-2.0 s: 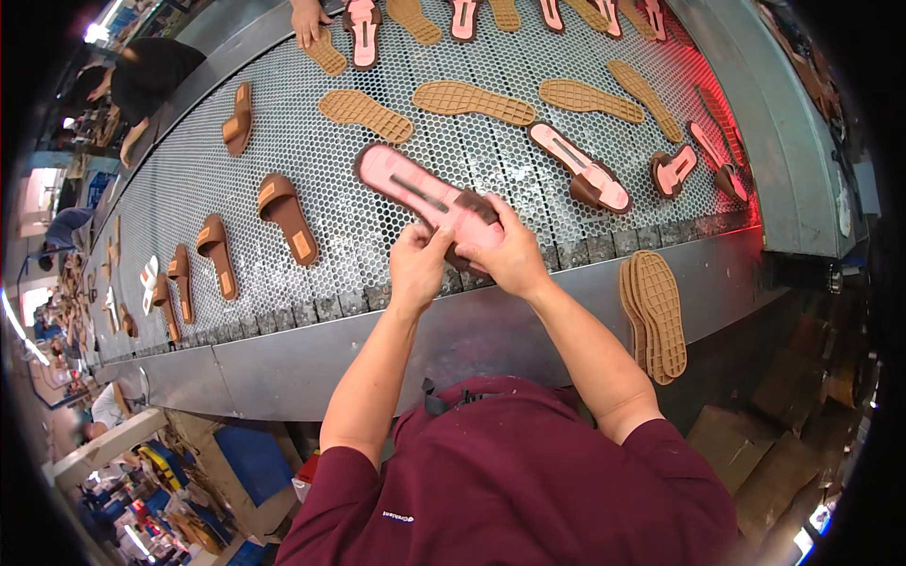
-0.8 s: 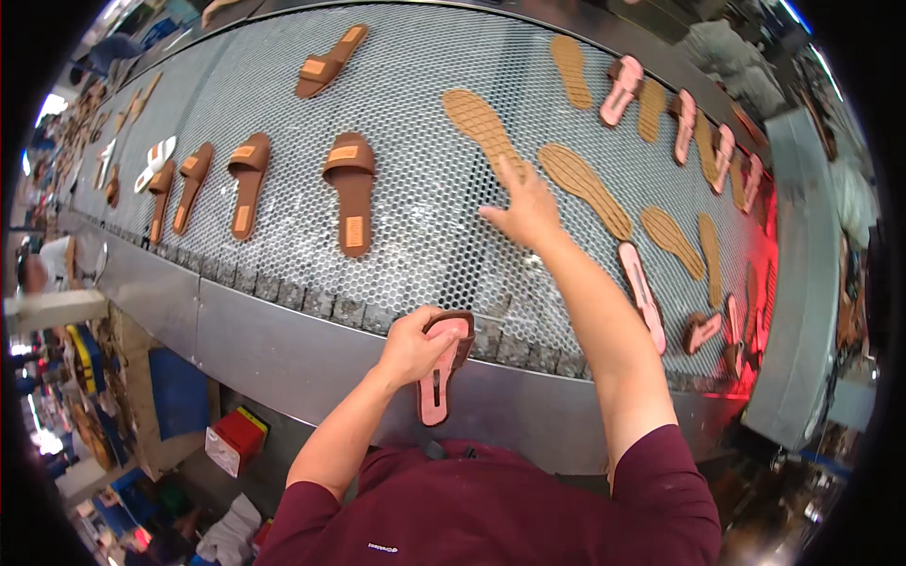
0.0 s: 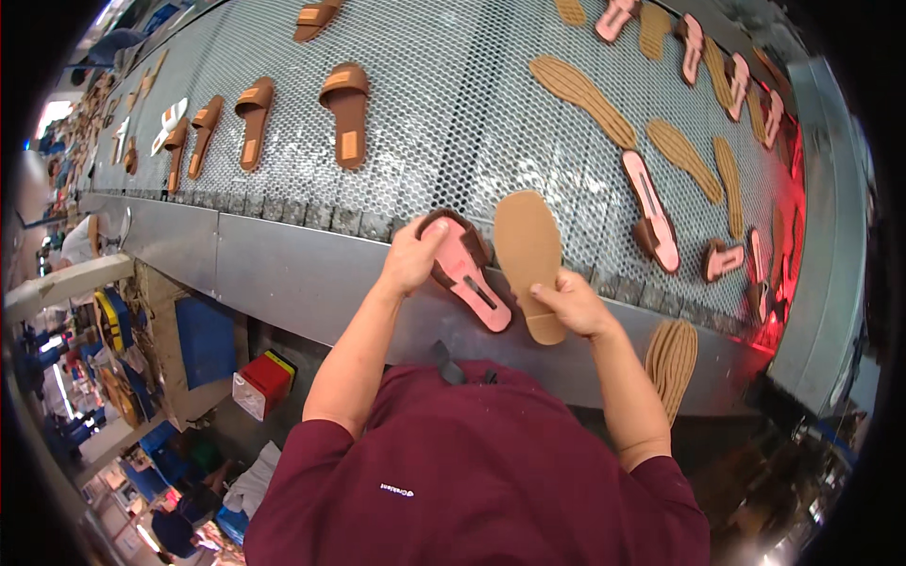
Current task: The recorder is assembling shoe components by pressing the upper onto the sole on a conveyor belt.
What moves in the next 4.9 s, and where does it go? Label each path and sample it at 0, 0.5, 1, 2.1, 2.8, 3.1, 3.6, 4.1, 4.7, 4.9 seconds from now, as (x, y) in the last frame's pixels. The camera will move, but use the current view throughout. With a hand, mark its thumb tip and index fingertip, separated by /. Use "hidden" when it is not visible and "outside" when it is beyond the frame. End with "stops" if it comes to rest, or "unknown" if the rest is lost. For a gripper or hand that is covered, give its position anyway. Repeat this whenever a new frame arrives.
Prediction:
brown sandal upper with pink underside: (464, 272) (481, 276) (492, 278) (514, 277) (550, 289) (555, 318) (564, 344) (580, 336) (580, 293) (483, 180)
tan rubber sole: (531, 265) (497, 298) (506, 297) (526, 307) (600, 330) (597, 341) (605, 350) (612, 342) (620, 330) (540, 217)
left hand: (446, 226)/(455, 223) (487, 265)/(486, 235) (499, 260)/(498, 245) (519, 271)/(513, 259) (523, 359)/(517, 343) (565, 335)/(579, 279) (580, 351)/(594, 298) (595, 337)/(593, 312) (587, 333)/(607, 307) (512, 275)/(519, 244)
right hand: (534, 284)/(522, 271) (495, 315)/(490, 304) (501, 313)/(496, 304) (521, 327)/(522, 325) (579, 305)/(598, 255) (577, 351)/(598, 292) (580, 355)/(608, 306) (592, 351)/(620, 303) (647, 321)/(653, 293) (672, 272)/(667, 271)

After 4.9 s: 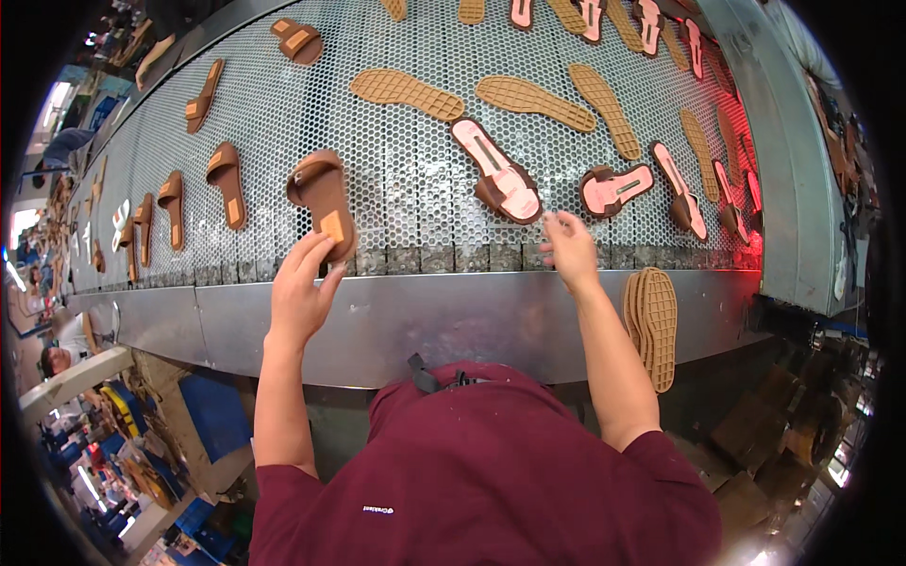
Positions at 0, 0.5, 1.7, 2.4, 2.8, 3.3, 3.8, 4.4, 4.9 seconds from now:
brown sandal upper with pink underside: (326, 205) (278, 171) stops
brown sandal upper with pink underside: (495, 170) (511, 250) (457, 283) (474, 282) (480, 284) (494, 285) (505, 285) (549, 260) (555, 303)
tan rubber sole: (406, 93) (406, 93) (503, 266) (489, 296) (495, 298) (502, 304) (513, 309) (588, 283) (588, 307)
left hand: (341, 277)/(332, 248) (511, 260)/(515, 206) (433, 251)/(434, 238) (473, 262)/(468, 246) (475, 260)/(478, 251) (489, 275)/(481, 261) (477, 290)/(471, 281) (535, 347)/(523, 333) (552, 315)/(556, 259)
right hand: (541, 217)/(546, 219) (521, 241)/(512, 233) (511, 282)/(498, 274) (493, 314)/(487, 308) (497, 312)/(491, 309) (505, 319)/(501, 317) (551, 326)/(553, 312) (563, 267)/(572, 214) (574, 321)/(573, 265)

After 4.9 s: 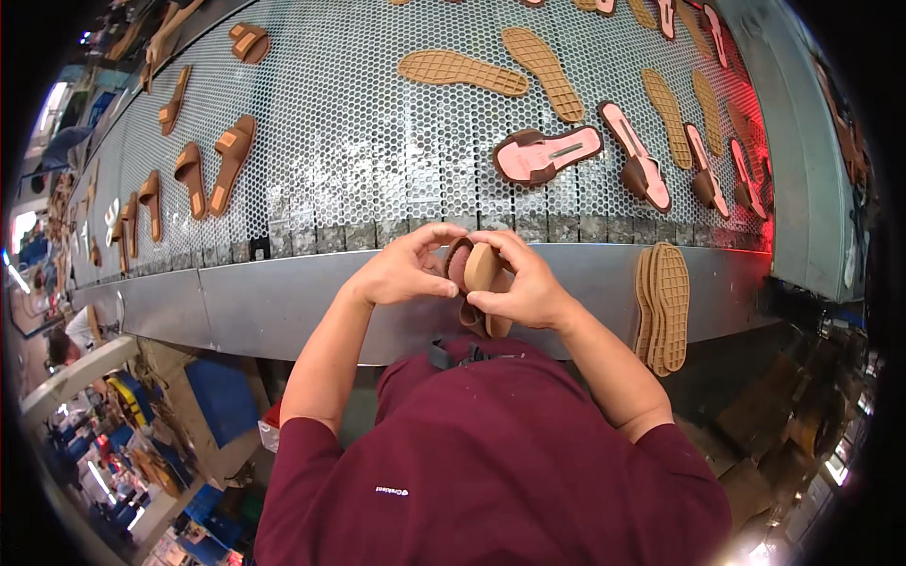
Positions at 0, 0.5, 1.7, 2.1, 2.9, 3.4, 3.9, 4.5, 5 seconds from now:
brown sandal upper with pink underside: (463, 279) (473, 295) (459, 237) (336, 125) stops
tan rubber sole: (487, 283) (487, 283) (464, 261) hidden hidden hidden hidden hidden hidden
brown sandal upper with pink underside: (546, 154) (546, 154) (546, 154) (538, 158) (518, 217) (468, 262) (504, 261) (525, 254) (536, 255)
tan rubber sole: (463, 72) (463, 72) (463, 72) (463, 72) (463, 72) (456, 73) (556, 179) (543, 268) (549, 267)
left hand: (452, 291)/(463, 232) (468, 295)/(479, 238) (439, 276)/(444, 243) (477, 209)/(456, 198) (486, 185)/(493, 180) (444, 238)/(450, 229) (481, 226)/(482, 219) (534, 236)/(518, 217) (535, 230)/(531, 223)
right hand: (474, 299)/(475, 238) (482, 297)/(486, 236) (523, 258)/(526, 212) (544, 149)/(552, 123) (522, 204)/(537, 220) (481, 113)/(485, 78) (568, 211)/(549, 198) (547, 283)/(536, 278) (551, 281)/(542, 279)

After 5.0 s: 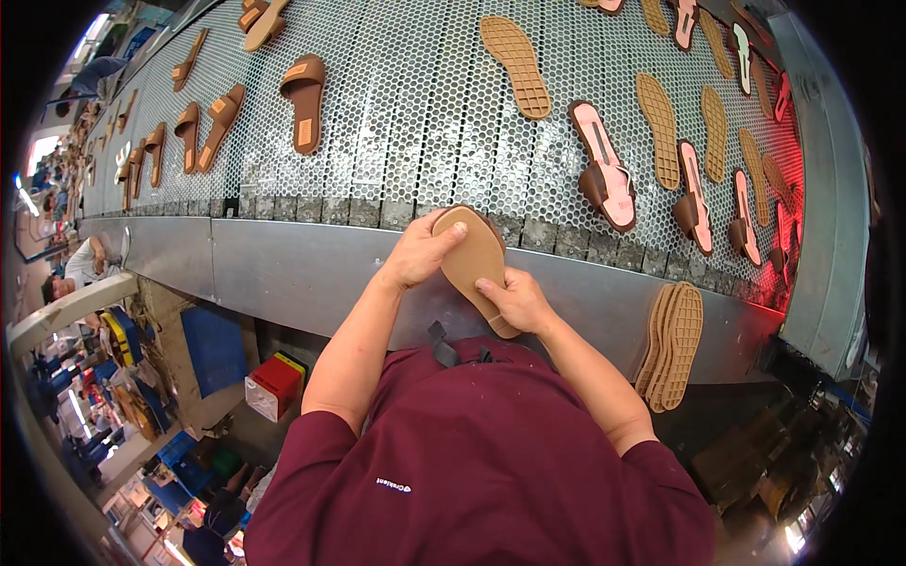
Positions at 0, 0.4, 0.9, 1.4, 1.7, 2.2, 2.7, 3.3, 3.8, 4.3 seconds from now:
brown sandal upper with pink underside: (467, 252) (477, 254) (489, 262) (509, 251) (511, 265) (526, 308) (536, 309) (544, 309) (414, 84) (414, 84)
tan rubber sole: (476, 267) (479, 270) (493, 286) (541, 268) (565, 290) (558, 309) (572, 309) (576, 300) hidden hidden
left hand: (463, 226)/(467, 218) (467, 231)/(468, 222) (464, 243)/(462, 236) (479, 318)/(472, 307) (489, 314)/(480, 275) (526, 312)/(541, 254) (552, 305)/(555, 254) (548, 306)/(557, 279) (512, 196)/(500, 182) (580, 173)/(574, 191)
right hand: (479, 282)/(474, 278) (484, 285)/(480, 282) (500, 310)/(503, 304) (561, 242)/(570, 213) (531, 290)/(537, 227) (537, 318)/(554, 258) (545, 312)/(569, 259) (567, 308)/(560, 279) (633, 188)/(638, 181) (614, 184)/(608, 182)

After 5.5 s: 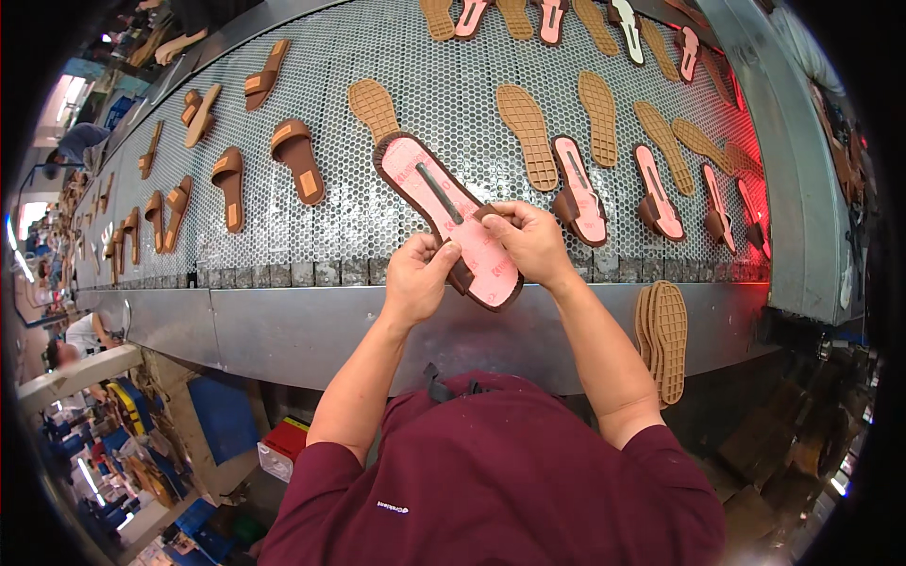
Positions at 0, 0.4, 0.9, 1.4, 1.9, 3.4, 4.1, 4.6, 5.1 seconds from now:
brown sandal upper with pink underside: (447, 219) (437, 257) (432, 306) (438, 316) (434, 302) (467, 299) (481, 298) (496, 299) (511, 303)
tan rubber sole: (375, 113) (375, 113) (375, 113) (375, 113) (375, 113) (505, 309) (493, 312) (503, 315) (514, 319)
left hand: (452, 244)/(452, 247) (448, 281)/(448, 280) (445, 316)/(450, 311) (467, 317)/(470, 305) (429, 350)/(405, 325) (453, 270)/(457, 251) (474, 275)/(474, 261) (485, 278)/(483, 267) (497, 282)/(493, 272)
right hand: (489, 216)/(486, 216) (492, 262)/(494, 261) (487, 333)/(499, 301) (491, 324)/(509, 284) (472, 271)/(474, 271) (507, 319)/(498, 314) (496, 325)/(490, 321) (505, 328)/(498, 326) (515, 335)/(510, 334)

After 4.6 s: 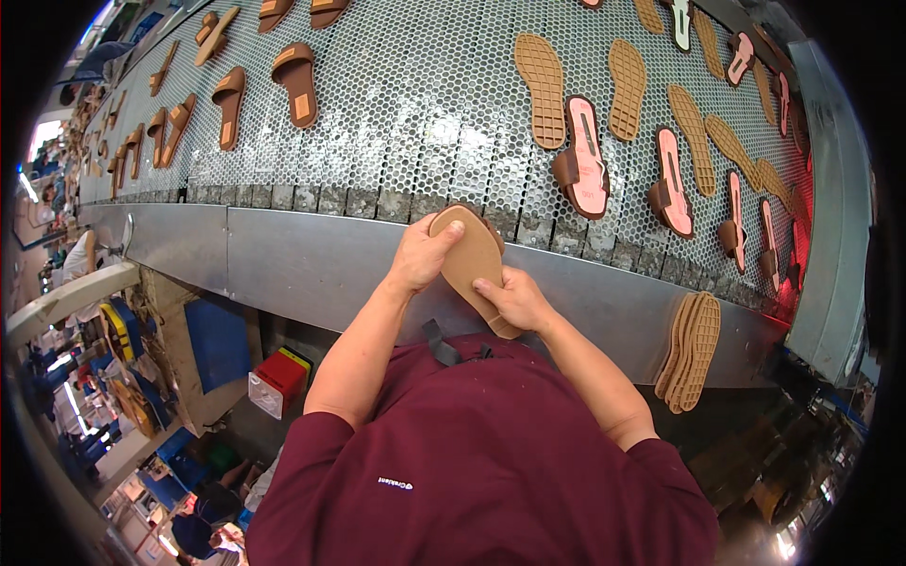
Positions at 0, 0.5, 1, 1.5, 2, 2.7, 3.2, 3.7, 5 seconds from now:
brown sandal upper with pink underside: (470, 250) (484, 258) (504, 266) (541, 260) (539, 295) (555, 312) (571, 311) (446, 90) (446, 90)
tan rubber sole: (474, 269) (486, 276) (512, 290) (575, 282) (574, 300) (588, 306) (590, 292) hidden hidden
left hand: (462, 226)/(465, 215) (473, 233)/(473, 222) (448, 281)/(444, 274) (510, 311)/(506, 289) (540, 296)/(556, 241) (562, 301)/(571, 248) (561, 303)/(565, 272) (503, 166)/(491, 150) (581, 182)/(575, 183)
right hand: (477, 283)/(471, 279) (484, 293)/(481, 291) (560, 279)/(560, 274) (555, 268)/(566, 217) (551, 303)/(565, 240) (561, 308)/(579, 249) (575, 295)/(568, 269) (598, 199)/(595, 204) (616, 217)/(612, 206)

